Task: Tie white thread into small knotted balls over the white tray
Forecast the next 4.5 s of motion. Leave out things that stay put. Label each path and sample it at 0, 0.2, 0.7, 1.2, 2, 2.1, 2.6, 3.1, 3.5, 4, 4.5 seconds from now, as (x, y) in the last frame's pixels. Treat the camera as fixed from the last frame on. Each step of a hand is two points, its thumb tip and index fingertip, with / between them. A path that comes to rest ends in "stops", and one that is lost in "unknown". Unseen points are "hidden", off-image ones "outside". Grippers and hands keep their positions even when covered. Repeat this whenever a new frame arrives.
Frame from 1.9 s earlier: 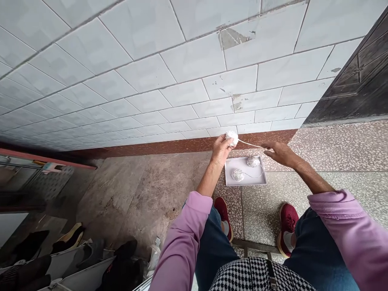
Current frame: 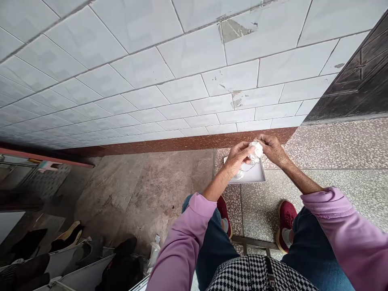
knotted white thread ball: (256, 150) (252, 149) (241, 140) (258, 153) (247, 141) (248, 141) (241, 140) (253, 147) (243, 140) (249, 142) (181, 127)
wound white thread ball: (238, 174) (238, 174) (238, 174) (233, 172) (232, 170) (232, 170) (231, 167) stops
left hand: (256, 147)/(253, 148) (253, 147)/(248, 144) (248, 141)/(236, 137) (258, 155)/(256, 147) (248, 141)/(245, 137) (249, 142)/(246, 138) (244, 140)/(238, 138) (255, 148)/(251, 142) (247, 141)/(240, 137) (248, 144)/(246, 136) (178, 129)/(179, 123)
right hand: (252, 140)/(257, 147) (251, 140)/(255, 148) (247, 150)/(251, 158) (257, 139)/(266, 146) (248, 147)/(244, 146) (249, 147)/(246, 148) (246, 151)/(247, 159) (254, 141)/(259, 150) (247, 155)/(251, 163) (256, 141)/(260, 151) (303, 127)/(304, 134)

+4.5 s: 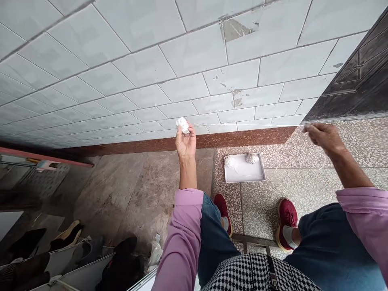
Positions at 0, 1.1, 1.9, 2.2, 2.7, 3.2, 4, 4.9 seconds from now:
knotted white thread ball: (182, 125) (250, 144) (247, 139) (258, 150) (247, 140) (256, 145) (258, 151) (250, 142)
left hand: (179, 128)/(181, 121) (257, 148)/(250, 141) (252, 143)/(245, 134) (260, 155)/(259, 145) (253, 144)/(244, 137) (256, 149)/(252, 139) (259, 155)/(261, 147) (251, 140)/(244, 137)
right hand: (303, 126)/(304, 132) (256, 144)/(261, 153) (249, 151)/(254, 159) (262, 136)/(269, 146) (250, 152)/(256, 160) (256, 143)/(263, 152) (260, 140)/(267, 148) unknown

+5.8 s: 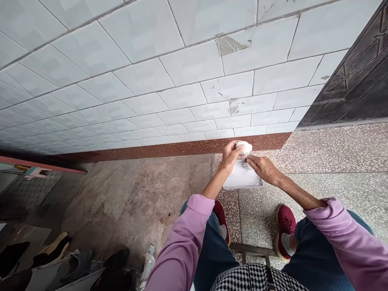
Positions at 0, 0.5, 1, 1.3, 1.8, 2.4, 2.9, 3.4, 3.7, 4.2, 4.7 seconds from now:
knotted white thread ball: (244, 148) (263, 155) (253, 143) (252, 150) (249, 142) (257, 154) (246, 144) (258, 159) (258, 155) (257, 154) (246, 145)
left hand: (249, 145)/(244, 143) (259, 150)/(258, 153) (255, 144)/(251, 140) (259, 156)/(255, 148) (250, 145)/(248, 138) (259, 159)/(257, 149) (252, 148)/(246, 139) (255, 162)/(255, 157) (257, 157)/(258, 152) (259, 155)/(258, 152) (248, 145)/(244, 141)
right hand: (247, 159)/(248, 165) (261, 142)/(273, 151) (256, 150)/(260, 157) (256, 147)/(263, 156) (254, 146)/(256, 154) (262, 140)/(266, 150) (248, 153)/(255, 162) (256, 144)/(265, 152) (256, 141)/(266, 149) (259, 141)/(266, 148) (249, 153)/(254, 159)

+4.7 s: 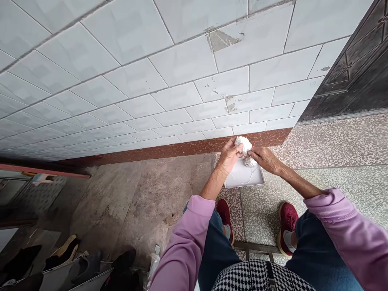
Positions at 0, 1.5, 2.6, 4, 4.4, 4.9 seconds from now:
knotted white thread ball: (243, 145) (248, 147) (248, 152) (255, 153) (245, 145) (245, 148)
left hand: (245, 145)/(241, 141) (249, 149)/(248, 143) (255, 154)/(249, 150) (256, 155)/(251, 148) (248, 146)/(243, 139) (253, 151)/(244, 145)
right hand: (247, 152)/(253, 158) (249, 150)/(253, 154) (254, 147)/(260, 155) (255, 142)/(264, 150) (251, 152)/(255, 158) (250, 150)/(256, 157)

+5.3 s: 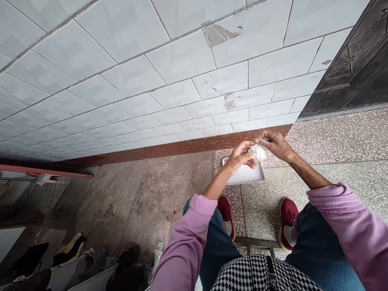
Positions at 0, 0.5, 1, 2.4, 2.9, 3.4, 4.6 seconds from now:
knotted white thread ball: (258, 153) (257, 153) (240, 141) (243, 143) (249, 145) (239, 141) (242, 144)
wound white thread ball: (239, 163) (236, 167) (233, 171) (246, 173) stops
left hand: (259, 154)/(255, 147) (260, 152)/(255, 153) (244, 139)/(238, 139) (249, 146)/(241, 141) (252, 150)/(249, 140) (243, 141)/(236, 137) (246, 143)/(236, 140)
right hand: (254, 139)/(264, 144) (253, 140)/(264, 146) (244, 154)/(252, 161) (248, 148)/(253, 156) (251, 146)/(256, 153) (245, 155)/(249, 163) (247, 153)/(251, 160)

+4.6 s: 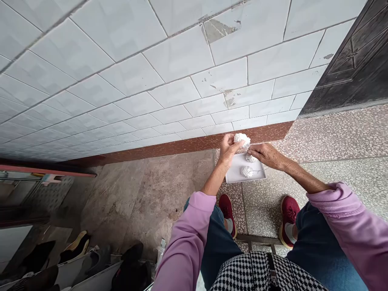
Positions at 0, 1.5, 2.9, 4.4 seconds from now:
wound white thread ball: (247, 171) (250, 174) (256, 169) (256, 171)
left hand: (246, 141)/(236, 138) (244, 139)/(237, 136) (246, 141)/(242, 138) (250, 147)/(240, 150)
right hand: (248, 151)/(252, 158) (245, 154)/(252, 160) (244, 144)/(250, 150) (248, 145)/(252, 151)

